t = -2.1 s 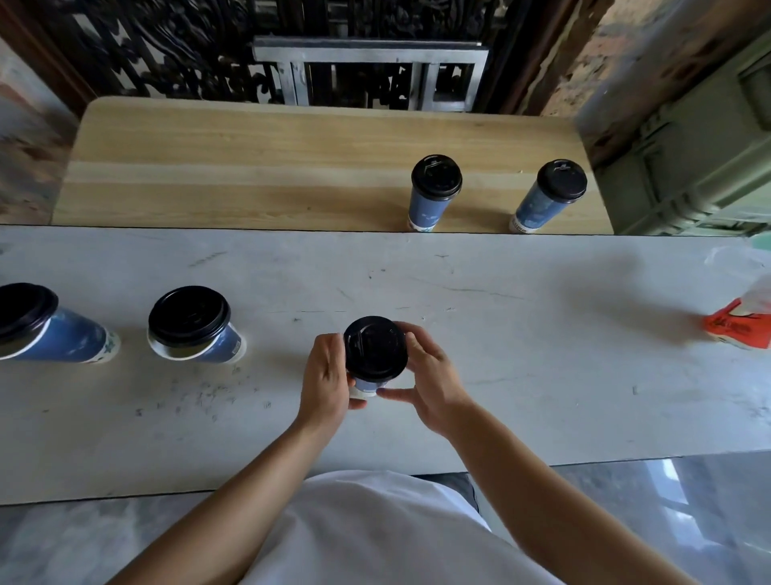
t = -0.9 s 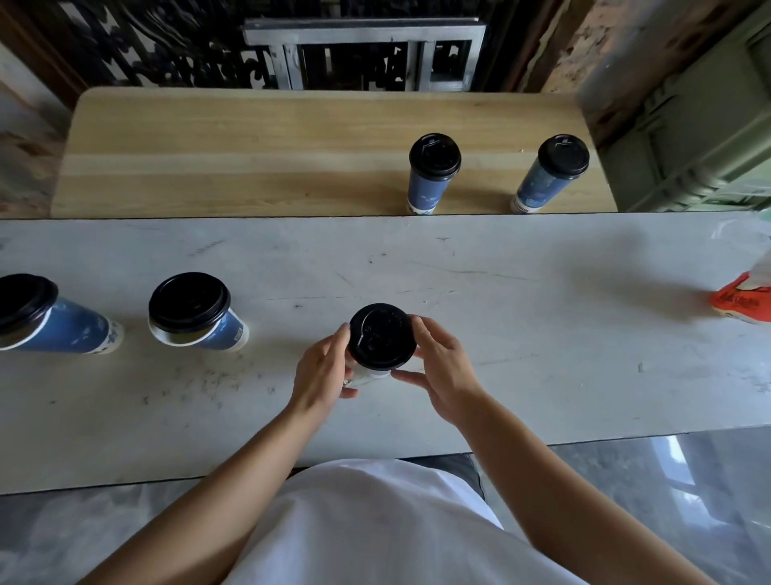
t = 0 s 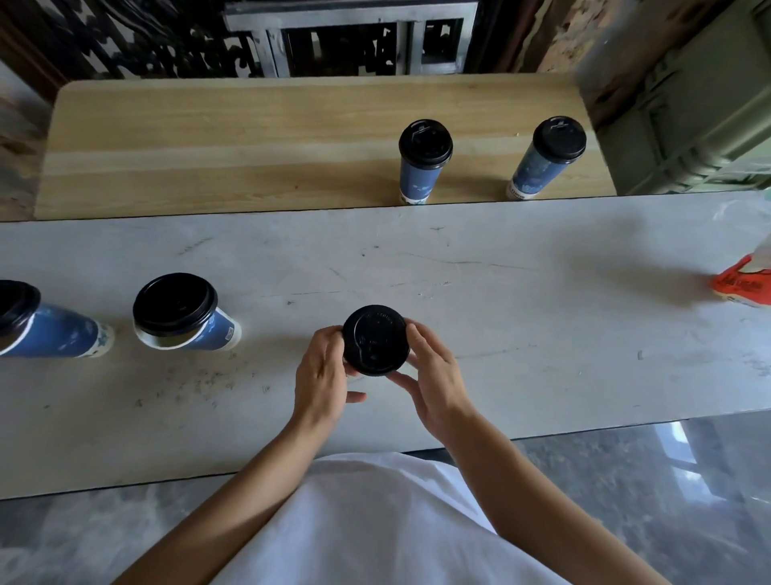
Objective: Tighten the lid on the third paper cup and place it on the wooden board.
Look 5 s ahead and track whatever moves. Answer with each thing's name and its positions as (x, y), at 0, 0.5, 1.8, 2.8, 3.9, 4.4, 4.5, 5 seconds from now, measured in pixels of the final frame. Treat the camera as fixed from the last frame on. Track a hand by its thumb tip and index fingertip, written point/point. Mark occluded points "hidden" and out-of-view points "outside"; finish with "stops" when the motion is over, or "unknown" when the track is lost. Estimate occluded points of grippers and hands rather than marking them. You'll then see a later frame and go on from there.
blue paper cup with black lid: (375, 343) (374, 344) (362, 305) (366, 263) (319, 112) (296, 86) (289, 65) (318, 100)
left hand: (334, 332)/(351, 331) (334, 319)/(354, 325) (322, 264)/(346, 283) (375, 297)/(342, 284) (303, 320)/(279, 307) stops
right hand: (410, 328)/(388, 323) (408, 323)/(383, 319) (379, 292)/(383, 284) (357, 287)/(354, 258) (329, 128)/(314, 113) (303, 97)/(284, 82) (307, 85)/(282, 68) (330, 127)/(305, 106)

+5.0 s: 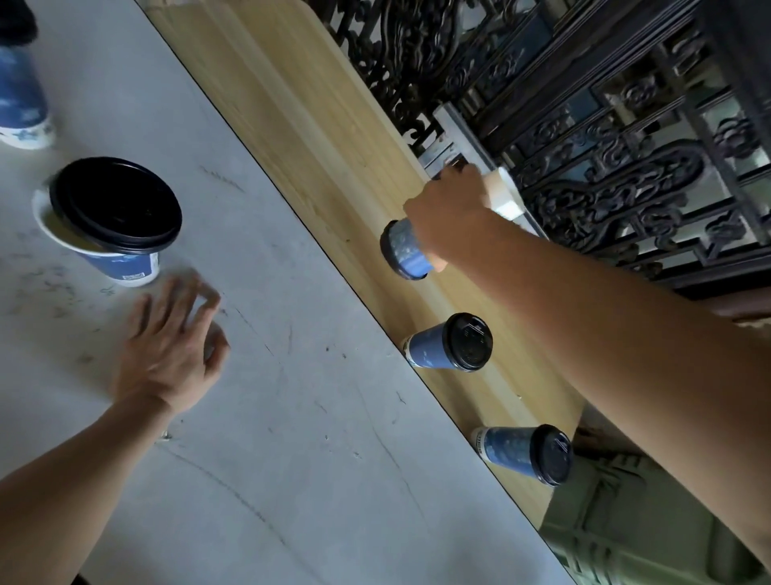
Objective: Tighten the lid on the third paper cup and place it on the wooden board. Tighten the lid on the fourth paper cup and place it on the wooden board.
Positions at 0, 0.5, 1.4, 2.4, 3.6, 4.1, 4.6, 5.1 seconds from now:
blue paper cup with black lid: (443, 227) (413, 203) (386, 244) (381, 251) stops
left hand: (215, 339)/(211, 306) (215, 337)/(210, 305) (214, 338)/(212, 304) (213, 340)/(211, 307) (64, 271)/(112, 169) (82, 258)/(133, 181) (93, 258)/(137, 183) (89, 256)/(139, 184)
right hand: (428, 251)/(429, 216) (394, 207)/(431, 194) (363, 267)/(386, 237) (335, 362)/(359, 335) (46, 201)/(148, 156) (52, 190)/(140, 156) outside/(139, 146) outside/(123, 166)

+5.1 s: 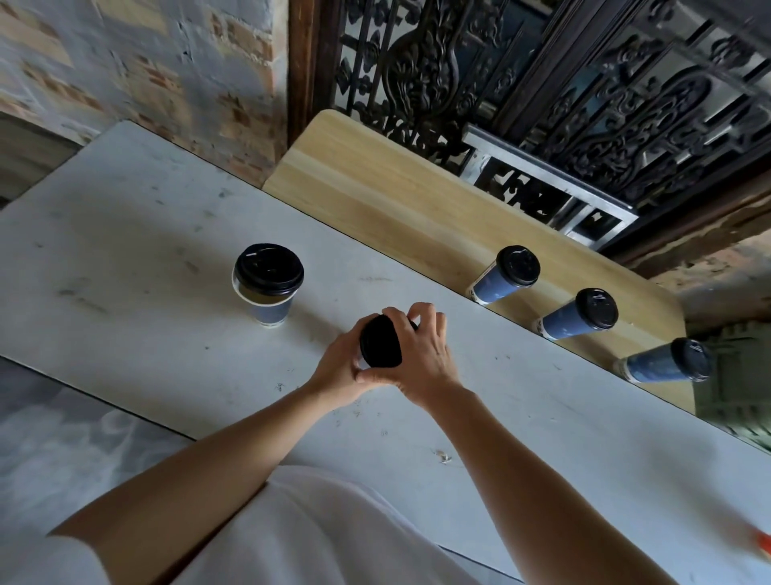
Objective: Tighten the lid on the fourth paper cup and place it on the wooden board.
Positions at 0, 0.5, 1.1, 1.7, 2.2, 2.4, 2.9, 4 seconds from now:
blue paper cup with black lid: (381, 345) (387, 348) (386, 347) (383, 346) (378, 360) stops
left hand: (397, 374)/(385, 318) (378, 384)/(377, 322) (370, 316)/(377, 323) (366, 320)/(381, 322) (367, 320)/(361, 342) (366, 323)/(378, 335) (356, 333)/(376, 334) (361, 321)/(378, 330)
right hand: (358, 377)/(383, 315) (406, 318)/(423, 308) (421, 336)/(402, 339) (417, 342)/(406, 340) (419, 349)/(398, 349) (419, 350)/(401, 347) (419, 355)/(403, 348) (418, 347)/(397, 345)

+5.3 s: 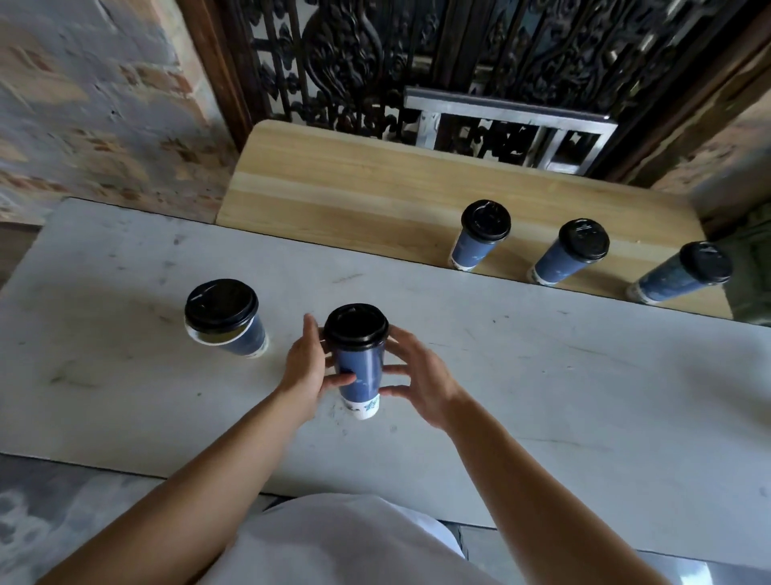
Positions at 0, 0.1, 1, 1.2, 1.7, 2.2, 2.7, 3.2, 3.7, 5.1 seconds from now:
blue paper cup with black lid: (358, 358) (362, 360) (400, 235) (378, 224) (380, 226) (397, 216) (379, 249) (359, 247) (388, 207) (386, 217)
left hand: (312, 313)/(341, 331) (312, 313)/(345, 334) (330, 377)/(311, 356) (330, 377)/(311, 356) (329, 376)/(310, 355) (330, 376)/(309, 352) (332, 381)/(311, 355) (334, 380)/(312, 357) (334, 379)/(311, 355) (329, 386)/(315, 357)
right hand: (388, 333)/(372, 327) (374, 357)/(375, 323) (408, 249)/(377, 226) (382, 248)/(358, 228) (377, 244)/(359, 226) (397, 236)/(376, 215) (396, 261)/(366, 229) (364, 276)/(362, 231) (375, 232)/(394, 198) (319, 297)/(327, 297)

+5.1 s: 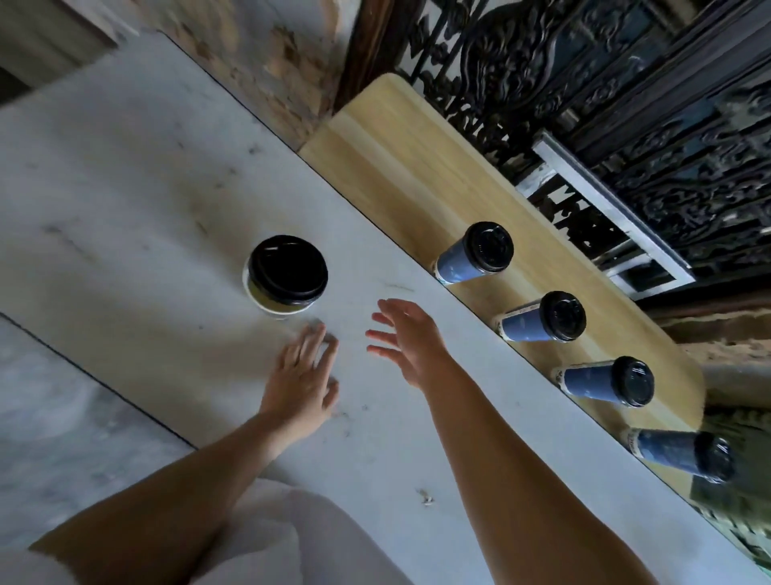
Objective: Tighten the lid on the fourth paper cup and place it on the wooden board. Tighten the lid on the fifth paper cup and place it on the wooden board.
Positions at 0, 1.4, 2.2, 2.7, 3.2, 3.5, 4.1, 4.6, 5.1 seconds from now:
blue paper cup with black lid: (286, 276) (400, 379) (394, 392) (388, 390) (389, 390) (392, 398) (392, 395) (394, 396) (385, 396)
left hand: (329, 385)/(329, 348) (390, 351)/(409, 346) (402, 432)/(402, 362) (395, 428)/(402, 362) (373, 357)/(392, 359) (381, 360)/(402, 374) (379, 358)/(392, 362) (368, 361)/(383, 376) (372, 350)/(367, 367)
right hand: (378, 305)/(381, 305) (421, 375)/(422, 359) (385, 396)/(415, 344) (381, 396)/(400, 355) (422, 377)/(428, 357) (427, 398)/(411, 385) (429, 397)/(413, 386) (425, 406)/(411, 387) (424, 394)/(403, 383)

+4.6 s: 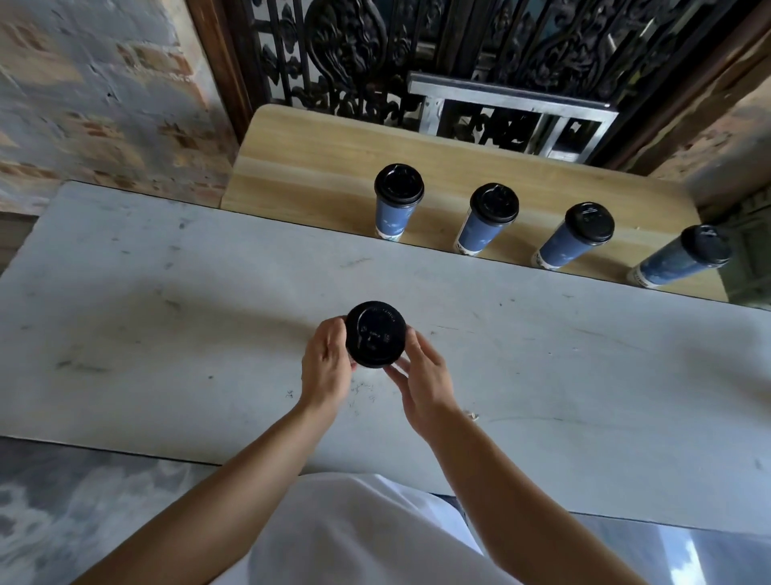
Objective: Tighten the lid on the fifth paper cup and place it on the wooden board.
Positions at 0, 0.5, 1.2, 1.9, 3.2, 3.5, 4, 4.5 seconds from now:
left hand: (339, 321)/(358, 327) (337, 311)/(345, 328) (341, 310)/(348, 325) (341, 296)/(356, 293) (350, 301)/(353, 308) (344, 316)/(362, 303) (344, 312)/(370, 291) (373, 352)/(362, 284)
right hand: (405, 331)/(386, 323) (399, 323)/(380, 325) (408, 317)/(391, 325) (397, 306)/(386, 317) (406, 318)/(387, 326) (398, 310)/(384, 323) (383, 332)/(390, 303) (362, 358)/(375, 289)

